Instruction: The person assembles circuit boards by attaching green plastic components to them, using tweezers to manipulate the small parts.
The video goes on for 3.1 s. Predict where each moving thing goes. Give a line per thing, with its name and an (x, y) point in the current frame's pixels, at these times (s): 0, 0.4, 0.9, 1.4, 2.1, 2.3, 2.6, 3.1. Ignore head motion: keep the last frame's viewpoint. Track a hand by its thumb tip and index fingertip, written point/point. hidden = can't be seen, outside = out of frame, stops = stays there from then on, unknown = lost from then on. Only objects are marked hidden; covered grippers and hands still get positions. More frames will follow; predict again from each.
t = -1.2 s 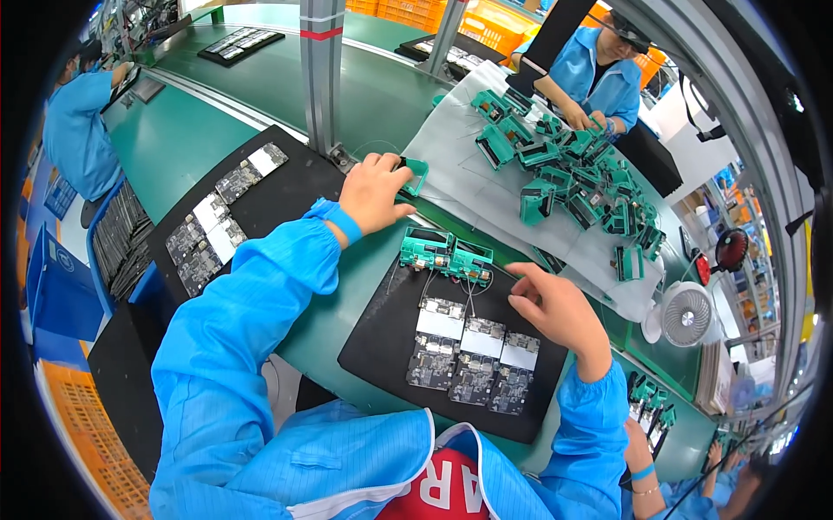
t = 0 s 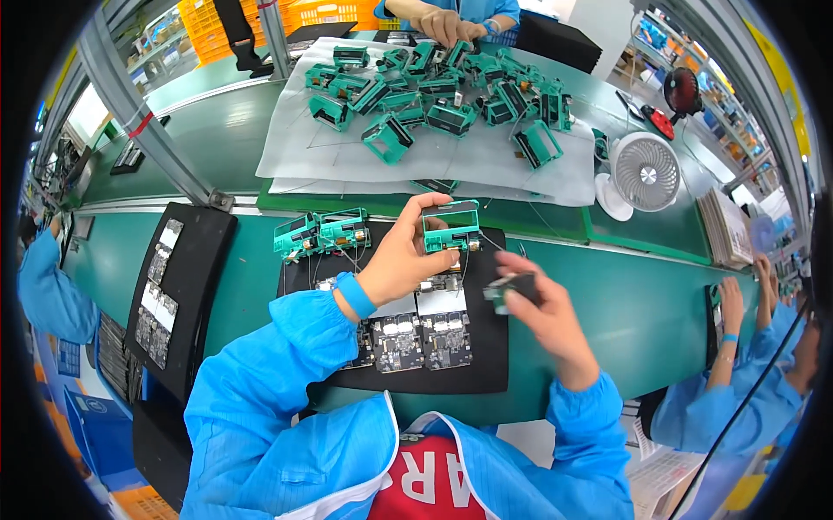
green plastic housing with wires: (450, 226) (443, 238) (442, 248) (449, 251) (449, 255) stops
small dark circuit board: (512, 291) (487, 284) (438, 361) (439, 358) hidden hidden hidden hidden
left hand: (457, 262)/(450, 205) (444, 271)/(439, 216) (441, 276)/(441, 223) (442, 275)/(451, 227) (442, 279)/(452, 229) (443, 277)/(451, 229) (439, 279)/(453, 232) (446, 283)/(457, 234)
right hand: (505, 297)/(498, 277) (498, 290)/(498, 279) (445, 369)/(436, 350) (450, 367)/(438, 346) (454, 295)/(455, 290) (463, 296)/(453, 289) (463, 298)/(457, 290) (470, 310)/(465, 294)

